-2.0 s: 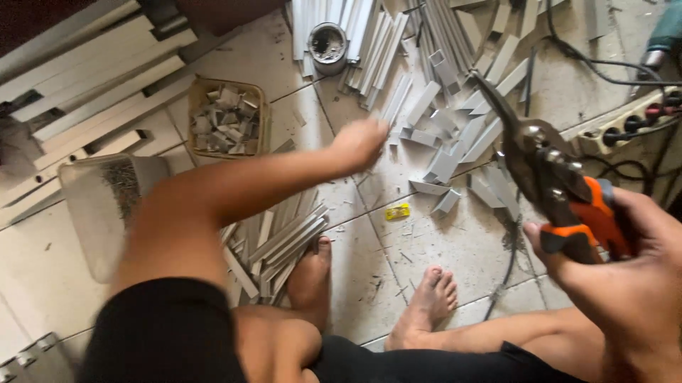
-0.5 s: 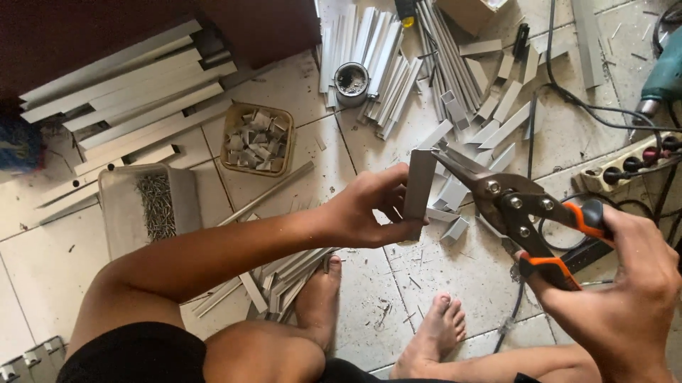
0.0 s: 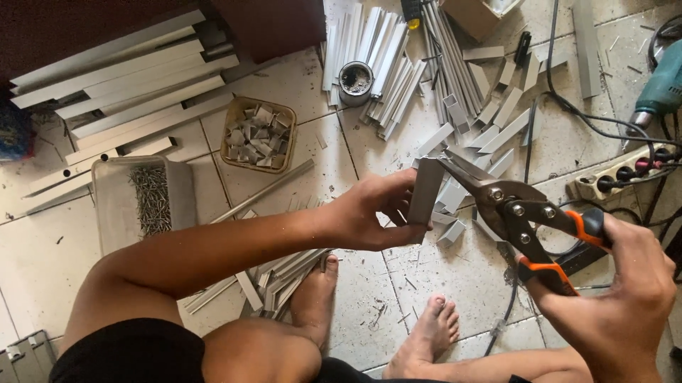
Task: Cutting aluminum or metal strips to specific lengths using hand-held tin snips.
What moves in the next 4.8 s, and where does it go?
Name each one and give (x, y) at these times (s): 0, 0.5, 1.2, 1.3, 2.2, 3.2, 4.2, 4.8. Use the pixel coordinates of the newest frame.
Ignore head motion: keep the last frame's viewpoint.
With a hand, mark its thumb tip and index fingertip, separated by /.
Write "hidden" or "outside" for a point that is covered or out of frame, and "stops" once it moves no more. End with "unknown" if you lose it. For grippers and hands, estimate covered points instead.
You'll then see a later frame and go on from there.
orange and black tin snips: (517, 215) (514, 215) (550, 211) (547, 218) (546, 188) (533, 202) (571, 197) (540, 205)
short aluminum strip: (424, 195) (422, 194) (369, 221) (326, 243) hidden hidden hidden hidden
short aluminum strip: hidden hidden hidden hidden hidden (433, 178) (385, 205) hidden
left hand: (424, 236)/(438, 196) (422, 237)/(436, 198) (353, 244)/(370, 233) (320, 259)/(317, 261) (406, 89)/(406, 89) (421, 201)/(434, 186) (365, 220)/(369, 217) (375, 170)/(383, 160)
right hand: (530, 261)/(591, 219) (526, 256)/(594, 219) (540, 257)/(580, 239) (544, 261)/(585, 234) (551, 235)/(587, 204) (543, 252)/(611, 214) (552, 241)/(597, 212) (532, 255)/(574, 219)

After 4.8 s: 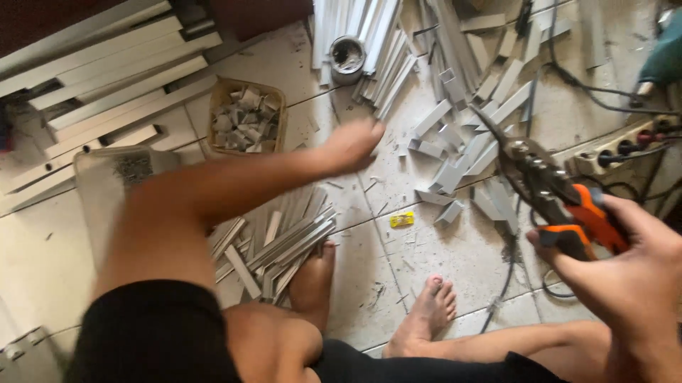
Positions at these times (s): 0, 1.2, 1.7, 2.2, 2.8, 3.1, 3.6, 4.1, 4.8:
orange and black tin snips: (540, 183) (533, 175) (531, 177) (528, 176) (551, 181) (543, 186) (523, 176) (525, 171) (533, 178)
short aluminum strip: hidden (433, 137) (423, 148) (425, 155) (404, 161) (308, 230) hidden hidden hidden
left hand: (369, 151)/(377, 140) (414, 166)/(419, 154) (409, 181)/(413, 168) (408, 187)/(413, 175) (381, 191)/(385, 186) (292, 244)/(288, 243) (383, 108)/(396, 87) (399, 79)/(400, 79) (425, 125)/(434, 131)
right hand: (531, 234)/(574, 196) (548, 234)/(606, 189) (544, 230)/(613, 194) (542, 232)/(608, 189) (537, 219)/(577, 204) (538, 230)/(581, 199) (534, 224)/(569, 192) (540, 220)/(574, 190) (545, 232)/(587, 196)

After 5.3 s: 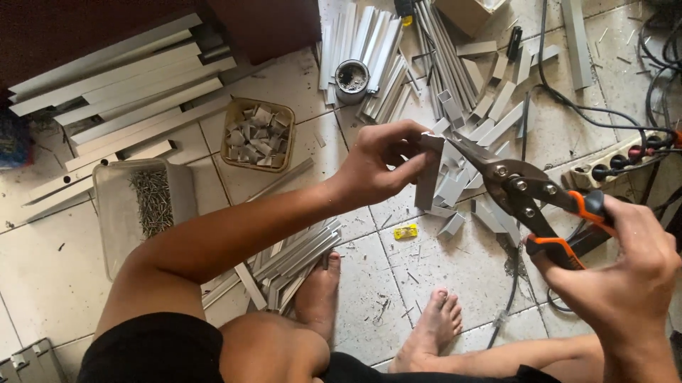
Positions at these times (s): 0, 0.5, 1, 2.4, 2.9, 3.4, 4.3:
orange and black tin snips: (519, 189) (512, 198) (547, 199) (511, 182) (519, 178) (517, 186) (496, 189)
short aluminum strip: (428, 172) (430, 188) (424, 179) hidden hidden hidden hidden
short aluminum strip: hidden hidden hidden hidden hidden (409, 142) (397, 186)
left hand: (432, 160)/(438, 148) (433, 173)/(438, 163) (425, 165)/(431, 156) (387, 145)/(406, 97) (380, 144)/(413, 91) (416, 145)/(420, 142) (422, 147)/(438, 175)
right hand: (540, 241)/(591, 202) (542, 246)/(593, 208) (552, 235)/(582, 227) (540, 232)/(574, 198) (555, 234)/(581, 199) (549, 240)/(580, 202) (522, 244)/(578, 192)

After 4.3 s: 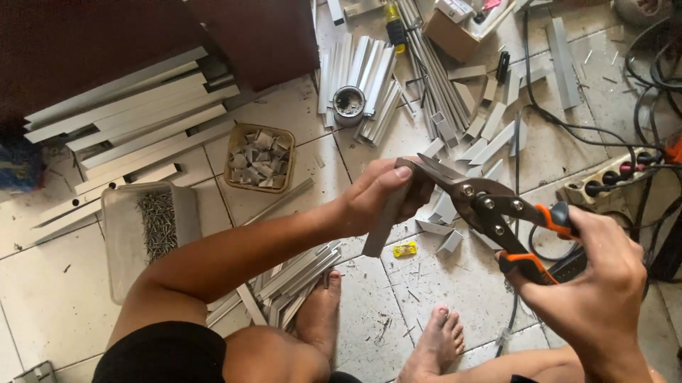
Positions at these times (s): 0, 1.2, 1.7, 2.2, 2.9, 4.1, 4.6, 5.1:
orange and black tin snips: (486, 209) (505, 221) (443, 241) (435, 250) (453, 251) (446, 267) (443, 268) (443, 274)
short aluminum strip: (388, 210) (371, 216) (349, 243) (347, 235) (354, 234) (345, 243) (345, 232) (366, 206)
left hand: (409, 173)/(426, 199) (396, 192)/(401, 218) (366, 247)/(369, 246) (365, 240)/(365, 240) (371, 240)/(369, 242) (375, 230)/(373, 228) (365, 219)/(373, 215) (388, 192)/(396, 149)
right hand: (513, 263)/(563, 211) (531, 259)/(560, 245) (479, 282)/(496, 254) (443, 300)/(441, 286) (448, 279)/(438, 288) (443, 302)/(451, 312) stops

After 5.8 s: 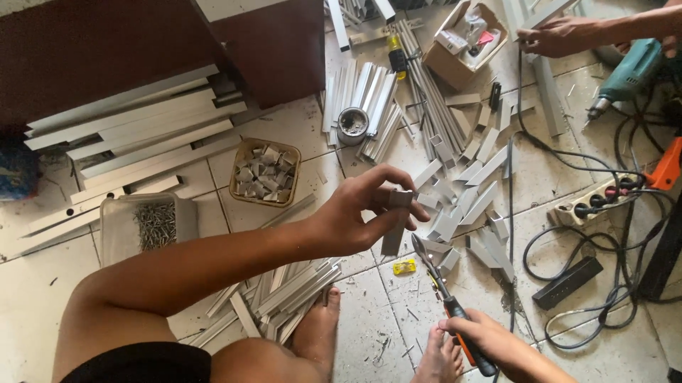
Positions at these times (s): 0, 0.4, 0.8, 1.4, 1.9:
orange and black tin snips: (443, 292) (444, 303) (442, 297) (442, 295) (457, 310)
short aluminum strip: (395, 222) (393, 239) (386, 216) (359, 208) (315, 253)
left hand: (408, 215)/(411, 196) (404, 207)/(407, 187) (391, 182)/(390, 160) (368, 193)/(372, 165) (314, 256)/(316, 250)
right hand: (441, 322)/(446, 329) (442, 327)/(445, 333) (438, 325)/(443, 334) (443, 327)/(453, 336) (457, 350)/(448, 335)

